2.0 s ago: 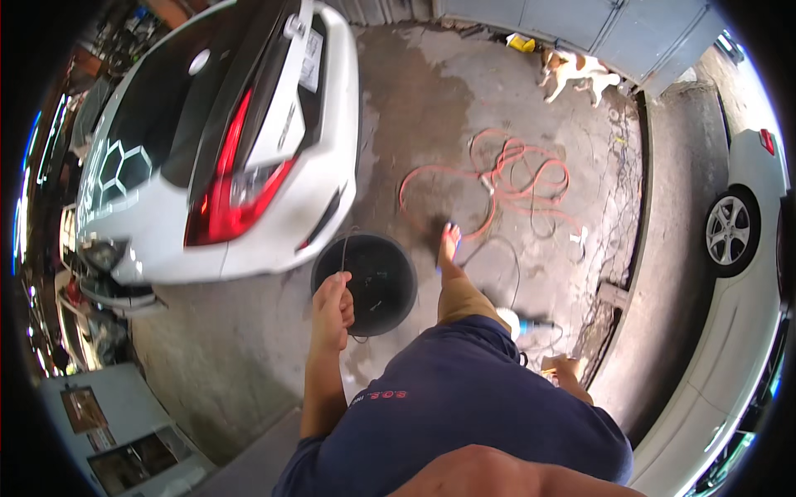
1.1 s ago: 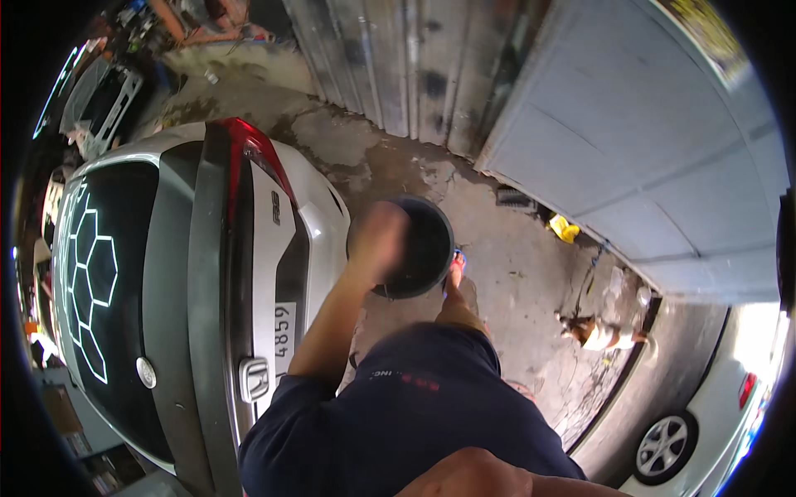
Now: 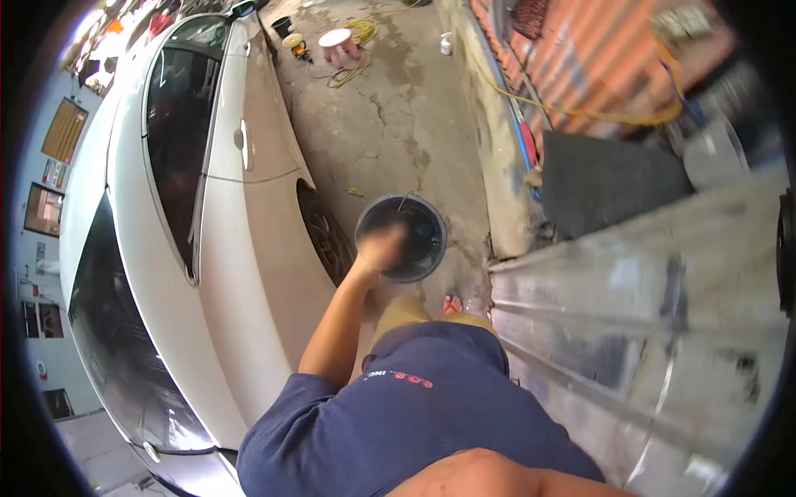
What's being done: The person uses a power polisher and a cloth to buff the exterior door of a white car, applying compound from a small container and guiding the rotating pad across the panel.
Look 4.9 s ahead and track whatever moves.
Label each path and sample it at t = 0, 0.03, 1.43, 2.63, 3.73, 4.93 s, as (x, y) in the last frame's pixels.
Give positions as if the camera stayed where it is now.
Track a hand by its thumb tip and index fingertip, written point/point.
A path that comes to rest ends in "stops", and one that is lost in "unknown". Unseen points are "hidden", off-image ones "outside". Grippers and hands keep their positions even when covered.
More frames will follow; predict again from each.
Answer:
black bucket with wire handle: (402, 239) (396, 230) (327, 114) stops
white bread sandwich: hidden hidden (434, 21) (296, 10) (297, 34) outside
pink plastic stool: (337, 45) (337, 45) (337, 45) hidden (339, 51) (316, 16)
left hand: (402, 238)/(400, 253) (395, 219)/(394, 234) (314, 99)/(320, 103) (298, 31)/(295, 49) (342, 45)/(343, 46) outside
right hand: (508, 374)/(509, 375) (510, 360)/(511, 361) (433, 18)/(436, 17) (296, 9)/(296, 9) (297, 32)/(296, 33) (329, 21)/(319, 16)

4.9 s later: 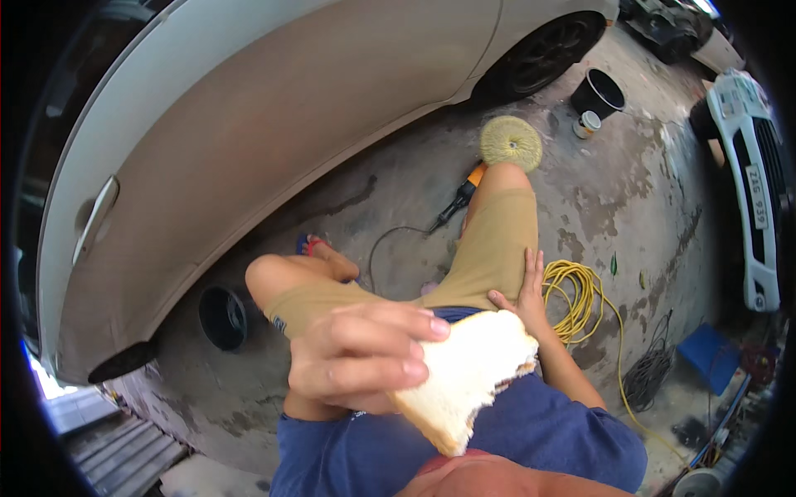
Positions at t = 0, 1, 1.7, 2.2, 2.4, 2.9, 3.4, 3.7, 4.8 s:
white bread sandwich: (463, 375) (541, 398) (313, 243) (308, 247) (292, 248) (308, 233) (317, 227) (322, 226) (347, 193)
left hand: (434, 388)/(413, 363) (504, 404)/(516, 388) (312, 251)/(294, 229) (303, 252)/(299, 228) (291, 254)/(290, 233) (306, 239)/(303, 219) (315, 230)/(311, 210) (325, 236)/(317, 216) (344, 203)/(346, 181)
right hand: (490, 292)/(531, 242) (517, 241)/(560, 202) (527, 220)/(534, 213) unknown

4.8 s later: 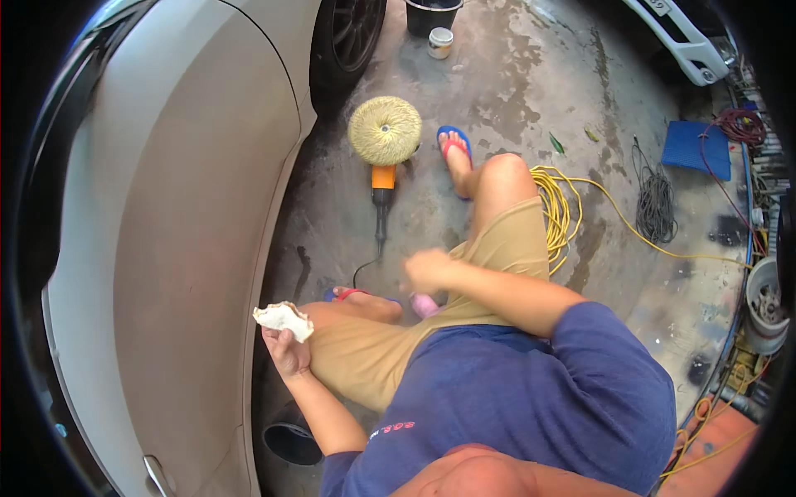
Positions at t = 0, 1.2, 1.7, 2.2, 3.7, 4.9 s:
white bread sandwich: (285, 321) (276, 349) (279, 323) (304, 367) (325, 400) (309, 366)
small white compound jar: (440, 42) (439, 39) (398, 42) (334, 216) (349, 226) (349, 226)
left hand: (289, 332)/(276, 308) (280, 341)/(273, 338) (280, 324)/(272, 316) (309, 373)/(285, 346) (327, 407)/(302, 381) (314, 376)/(287, 347)
right hand: (417, 293)/(424, 274) (431, 52)/(453, 36) (398, 58)/(405, 31) (357, 217)/(325, 210) (378, 221)/(374, 217) (146, 226)/(102, 212)

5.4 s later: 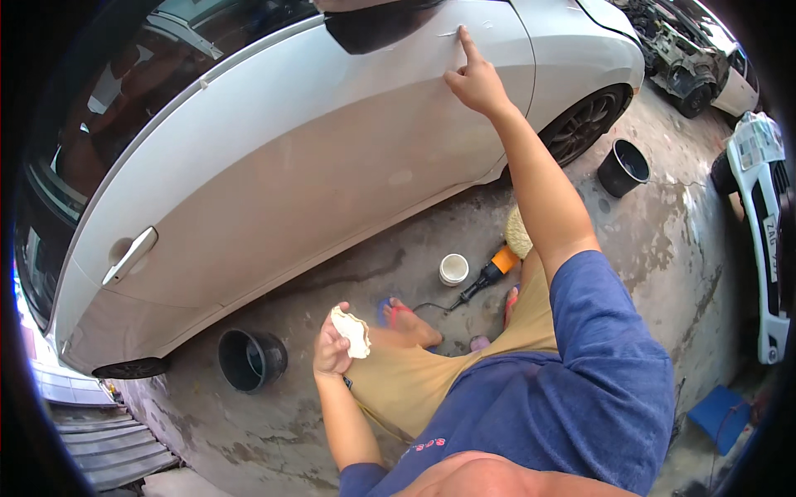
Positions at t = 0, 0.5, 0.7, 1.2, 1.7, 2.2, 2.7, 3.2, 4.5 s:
white bread sandwich: (351, 332) (353, 333) (351, 334) (348, 335) (342, 324) (365, 278) (564, 333) (588, 270) (323, 329)
orange power polisher with wool pad: (507, 255) (507, 255) (507, 255) (507, 255) (507, 255) (507, 255) (528, 229) stops
left hand: (348, 344)/(347, 304) (349, 341)/(347, 303) (348, 344)/(345, 306) (347, 345)/(344, 307) (348, 335)/(333, 309) (371, 294)/(344, 275) (528, 364)/(514, 335) (562, 298)/(558, 290) (324, 336)/(310, 334)
right hand: (455, 77)/(466, 32) (354, 106)/(326, 61) (349, 146)/(313, 102) (461, 106)/(463, 52) (486, 95)/(508, 53) (430, 122)/(428, 68) (556, 242)/(569, 218) (532, 266)/(527, 242) (548, 220)/(552, 231)

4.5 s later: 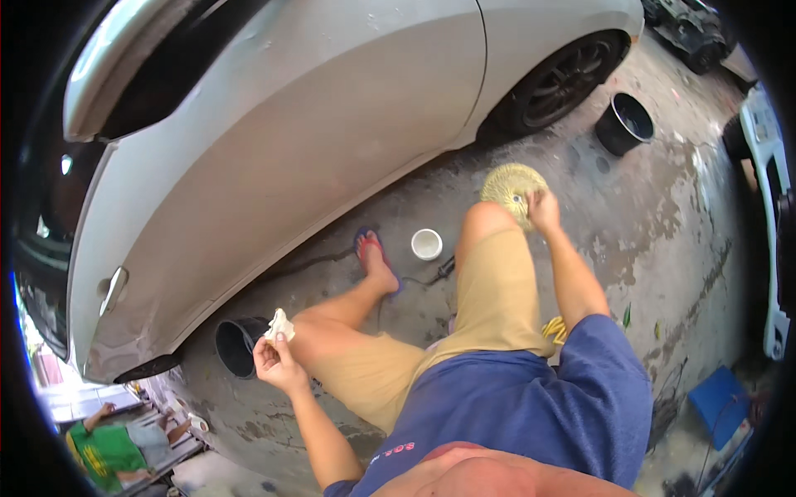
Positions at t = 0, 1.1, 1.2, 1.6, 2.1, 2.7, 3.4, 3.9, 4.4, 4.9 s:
white bread sandwich: (279, 329) (307, 283) (308, 282) (322, 261) (307, 296) (363, 447) (328, 381) (512, 342) (630, 107) (423, 193)
orange power polisher with wool pad: (510, 199) (509, 232) (510, 233) (526, 210) (572, 194) (395, 260) (335, 338) (363, 212) (492, 94) (318, 201)
left hand: (279, 337)/(268, 335) (305, 294)/(292, 291) (307, 293)/(294, 290) (322, 273)/(308, 268) (302, 314)/(286, 301) (346, 443)/(356, 437) (325, 393)/(311, 373) (491, 347)/(501, 322) (629, 116)/(625, 99) (417, 197)/(411, 168)
right hand: (527, 189)/(533, 201) (487, 232)/(503, 235) (490, 233)/(507, 234) (504, 221)/(512, 210) (590, 271)/(513, 187) (445, 339)/(393, 298) (424, 378)/(412, 337) (431, 335)/(441, 271) (474, 212)/(490, 185) (392, 281)/(399, 216)

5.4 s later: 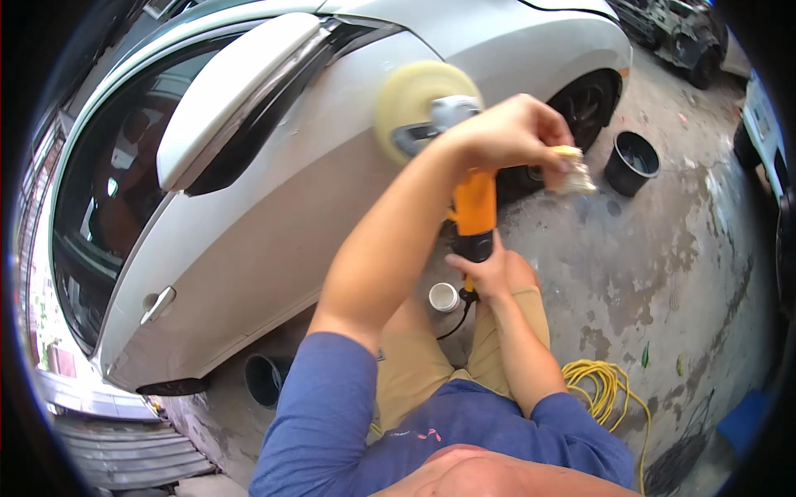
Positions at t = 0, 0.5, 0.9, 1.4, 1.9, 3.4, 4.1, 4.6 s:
white bread sandwich: (568, 170) (520, 182) (315, 305) (519, 200) (566, 172) (341, 307) (535, 235) (408, 303)
orange power polisher with wool pad: (460, 162) (411, 180) (280, 264) (414, 177) (456, 155) (289, 246) (444, 178) (319, 262)
left hand: (565, 172)/(564, 159) (514, 185)/(515, 171) (310, 313)/(300, 284) (502, 205)/(507, 189) (560, 175)/(557, 163) (312, 300)/(324, 286) (526, 240)/(530, 232) (390, 310)/(403, 295)
right hand: (449, 260)/(471, 232) (427, 278)/(445, 242) (354, 333)/(359, 280) (434, 281)/(455, 235) (455, 260)/(470, 221) (359, 329)/(375, 274) (432, 282)/(447, 261) (381, 321)/(385, 293)

